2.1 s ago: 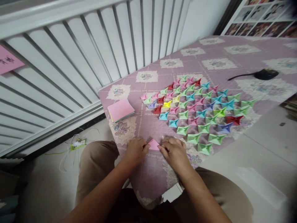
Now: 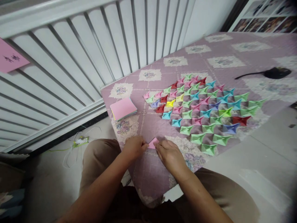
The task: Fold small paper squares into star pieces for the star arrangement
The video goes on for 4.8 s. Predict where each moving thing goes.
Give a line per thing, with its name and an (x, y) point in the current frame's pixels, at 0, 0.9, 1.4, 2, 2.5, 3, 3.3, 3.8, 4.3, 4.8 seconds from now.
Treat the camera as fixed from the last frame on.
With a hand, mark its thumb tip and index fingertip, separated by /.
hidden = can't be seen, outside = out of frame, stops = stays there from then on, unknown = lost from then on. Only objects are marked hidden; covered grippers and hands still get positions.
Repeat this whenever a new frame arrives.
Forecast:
left hand: (147, 145)/(144, 147) (151, 154)/(155, 149) (151, 154)/(155, 150) (150, 155)/(155, 149) (148, 154)/(154, 149) (142, 153)/(146, 149) (145, 153)/(150, 146) (150, 158)/(157, 148) stops
right hand: (157, 148)/(154, 145) (158, 147)/(156, 147) (155, 138)/(159, 131) (157, 135)/(161, 131) (157, 141)/(160, 133) (156, 142)/(161, 133) (157, 142)/(160, 133) (164, 143)/(167, 133) (170, 145)/(172, 136) (159, 150)/(154, 147)

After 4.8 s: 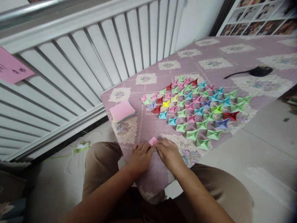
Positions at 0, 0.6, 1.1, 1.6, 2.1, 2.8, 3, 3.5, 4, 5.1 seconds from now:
pink folded paper piece: (153, 142) (152, 142) (154, 143) (155, 142) (156, 142) (157, 141) (159, 140) (163, 135) stops
left hand: (149, 155)/(154, 147) (143, 152)/(145, 148) (152, 147)/(151, 146) (151, 146)/(149, 146) (151, 145)/(150, 145) (153, 145)/(154, 142) (151, 142)/(153, 142) (155, 139)/(158, 137) (157, 138)/(160, 134) (159, 139)/(162, 138)
right hand: (157, 147)/(152, 145) (157, 149)/(153, 146) (161, 146)/(157, 145) (162, 145)/(158, 145) (159, 147)/(157, 143) (160, 144)/(158, 143) (160, 143)/(159, 140) (160, 137)/(163, 132) (162, 136)/(170, 135) (163, 138)/(160, 141)

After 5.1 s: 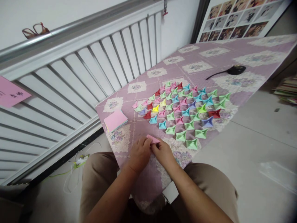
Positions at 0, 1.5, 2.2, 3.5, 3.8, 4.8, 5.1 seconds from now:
pink folded paper piece: (153, 139) (152, 145) (151, 144) (147, 146) (146, 148) (148, 142) (150, 142)
left hand: (149, 144)/(151, 142) (149, 145)/(152, 142) (148, 143)/(151, 139) (145, 146)/(150, 143) (143, 145)/(148, 146) (147, 150)/(150, 144) (148, 147)/(151, 142)
right hand: (152, 142)/(150, 145) (153, 144)/(149, 140) (152, 144)/(149, 140) (149, 145)/(148, 142) (148, 144)/(147, 146) (148, 147)/(146, 145) (147, 148)/(146, 143)

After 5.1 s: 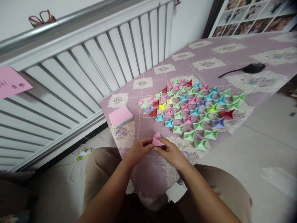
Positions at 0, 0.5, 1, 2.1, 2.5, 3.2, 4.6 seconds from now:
left hand: (155, 146)/(158, 140) (157, 147)/(159, 146) (156, 146)/(158, 146) (157, 146)/(155, 150) (157, 147)/(156, 152) (154, 143)/(153, 146) (152, 145)/(153, 150)
right hand: (154, 146)/(152, 141) (156, 144)/(154, 142) (156, 144)/(153, 139) (157, 142)/(157, 143) (158, 140)/(159, 140) (160, 138)/(160, 143) (156, 141)/(156, 144)

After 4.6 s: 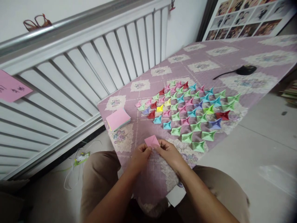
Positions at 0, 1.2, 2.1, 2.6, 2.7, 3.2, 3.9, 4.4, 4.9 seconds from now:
pink folded paper piece: (152, 142) (151, 143) (155, 147) (156, 147) (155, 147) (154, 152) (153, 149) stops
left hand: (151, 148)/(151, 153) (152, 148)/(151, 152) (155, 151)/(154, 155) (155, 152)/(154, 155) (154, 153)/(154, 157) (149, 149)/(151, 149) (147, 149)/(150, 147) stops

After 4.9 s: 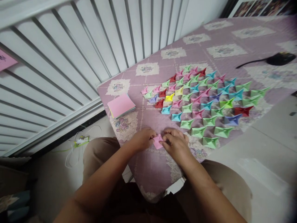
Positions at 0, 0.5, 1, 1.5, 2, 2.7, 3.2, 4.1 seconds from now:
left hand: (152, 139)/(155, 139) (154, 139)/(155, 140) (151, 141)/(152, 142) (151, 143)/(152, 143) (150, 151)/(157, 145) (150, 151)/(155, 144) (152, 149)/(155, 145) (154, 142)/(154, 137)
right hand: (161, 140)/(164, 142) (162, 141)/(163, 143) (161, 145)/(160, 145) (162, 147)/(160, 145) (165, 152)/(161, 144) (157, 159)/(158, 145) (161, 148)/(161, 146) (161, 143)/(165, 139)

